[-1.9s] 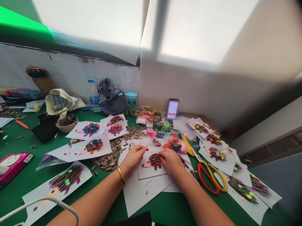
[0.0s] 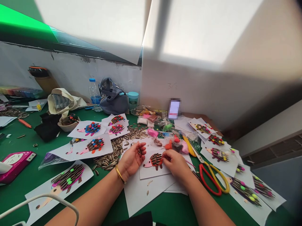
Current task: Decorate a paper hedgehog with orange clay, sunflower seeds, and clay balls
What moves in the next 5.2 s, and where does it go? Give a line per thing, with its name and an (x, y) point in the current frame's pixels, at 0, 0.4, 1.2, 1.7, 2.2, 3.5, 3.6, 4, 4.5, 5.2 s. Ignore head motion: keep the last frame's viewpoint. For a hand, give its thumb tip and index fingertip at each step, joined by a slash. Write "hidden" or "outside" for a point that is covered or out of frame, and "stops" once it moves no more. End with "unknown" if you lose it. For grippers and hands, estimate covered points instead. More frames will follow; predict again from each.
small handful of sunflower seeds: (140, 153) (140, 152) (150, 160) hidden hidden hidden hidden hidden hidden hidden
sunflower seed: hidden hidden hidden hidden hidden hidden hidden hidden (157, 156) (164, 160)
left hand: (140, 143)/(145, 144) (140, 143)/(145, 144) (144, 143)/(157, 147) (134, 141)/(140, 142) (135, 141)/(141, 143) (138, 144)/(137, 144) (130, 144)/(132, 142) (128, 144)/(128, 146) (154, 154)/(157, 154) (151, 152)/(151, 150)
right hand: (165, 158)/(163, 160) (164, 159)/(162, 163) (155, 159)/(150, 157) (166, 158)/(166, 160) (164, 159)/(162, 162) (170, 152)/(167, 151) (171, 152)/(168, 152) (170, 155)/(168, 154) (160, 159)/(159, 158) (167, 159)/(166, 162)

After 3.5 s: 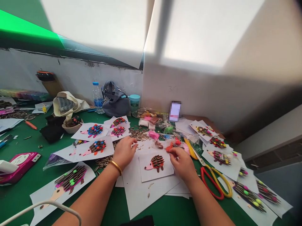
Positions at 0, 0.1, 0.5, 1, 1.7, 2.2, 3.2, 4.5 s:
sunflower seed: hidden hidden hidden (158, 158) (165, 162) (162, 162) hidden hidden
sunflower seed: hidden hidden hidden hidden hidden hidden (159, 159) (165, 157)
left hand: (139, 146)/(139, 146) (132, 146)/(133, 144) (129, 146)/(130, 148) (155, 156)/(158, 156) (153, 154)/(152, 152) (151, 153)/(151, 152) (159, 160)/(158, 159) (154, 176)/(156, 151)
right hand: (171, 154)/(168, 153) (172, 155)/(170, 154) (171, 157)/(169, 156) (161, 161)/(160, 160) (168, 161)/(167, 164) (166, 163)/(164, 167) (160, 161)/(158, 162) (167, 157)/(166, 159)

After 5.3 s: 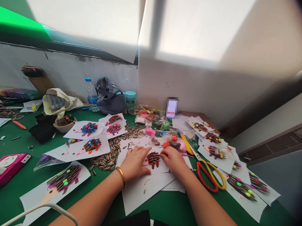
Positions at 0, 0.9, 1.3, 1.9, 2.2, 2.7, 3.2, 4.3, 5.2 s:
left hand: (150, 173)/(152, 149) (151, 176)/(153, 150) (150, 176)/(153, 150) (150, 176)/(152, 150) (151, 175)/(153, 150) (151, 175)/(153, 150) (151, 170)/(152, 150) (150, 158)/(151, 156) (149, 170)/(152, 149)
right hand: (163, 154)/(161, 155) (168, 153)/(164, 151) (164, 156)/(161, 156) (163, 157)/(159, 157) (163, 157)/(160, 156) (163, 157)/(158, 157) (163, 157)/(158, 157) (156, 159)/(153, 159) (163, 156)/(162, 158)

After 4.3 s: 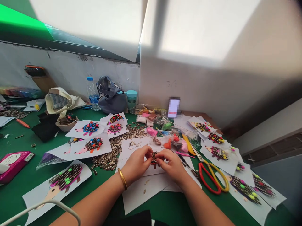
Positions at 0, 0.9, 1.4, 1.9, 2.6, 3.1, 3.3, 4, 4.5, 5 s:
sunflower seed: hidden hidden hidden hidden hidden hidden hidden hidden (156, 158) (164, 159)
left hand: (151, 158)/(153, 157) (151, 170)/(153, 149) (151, 170)/(153, 149) (151, 171)/(153, 149) (130, 143)/(129, 142) (129, 143)/(130, 142) (130, 143)/(130, 144) (130, 141)/(129, 143) (155, 159)/(155, 159) (151, 167)/(153, 147)
right hand: (158, 159)/(155, 159) (165, 156)/(164, 158) (164, 157)/(161, 158) (166, 154)/(163, 155) (166, 153)/(162, 153) (167, 152)/(163, 151) (167, 152)/(162, 151) (166, 152)/(162, 151) (158, 159)/(157, 161) (168, 157)/(167, 159)

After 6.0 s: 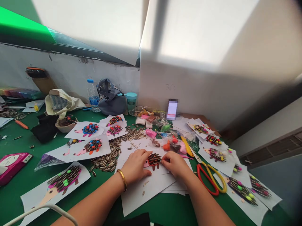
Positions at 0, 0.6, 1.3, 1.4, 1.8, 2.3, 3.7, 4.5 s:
bag of light pink clay: (182, 148) (182, 148) (182, 148) (182, 148) (182, 148) (182, 148) (158, 153) (158, 157)
left hand: (150, 174)/(153, 153) (152, 174)/(154, 153) (159, 180)/(161, 159) (159, 181)/(161, 159) (159, 181)/(161, 159) (156, 173)/(156, 151) (151, 152)/(150, 149) (153, 157)/(155, 158)
right hand: (163, 161)/(163, 163) (165, 162)/(164, 163) (163, 158)/(163, 161) (163, 159)/(163, 161) (163, 159)/(163, 162) (169, 151)/(167, 153) (163, 160)/(158, 152) (158, 160)/(157, 152)

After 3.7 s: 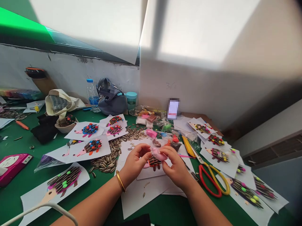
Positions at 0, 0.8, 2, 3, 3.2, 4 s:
bag of light pink clay: (158, 154) (159, 158) (156, 161) (159, 159) (160, 160) (181, 152)
left hand: (151, 153)/(150, 149) (153, 158)/(156, 159) (153, 161)/(153, 162) (151, 153)/(153, 155) (154, 157)/(153, 154) (149, 149)/(152, 147)
right hand: (164, 161)/(159, 153) (159, 161)/(157, 153) (158, 163)/(157, 162) (162, 161)/(160, 159) (160, 162)/(159, 158) (184, 147)/(183, 138)

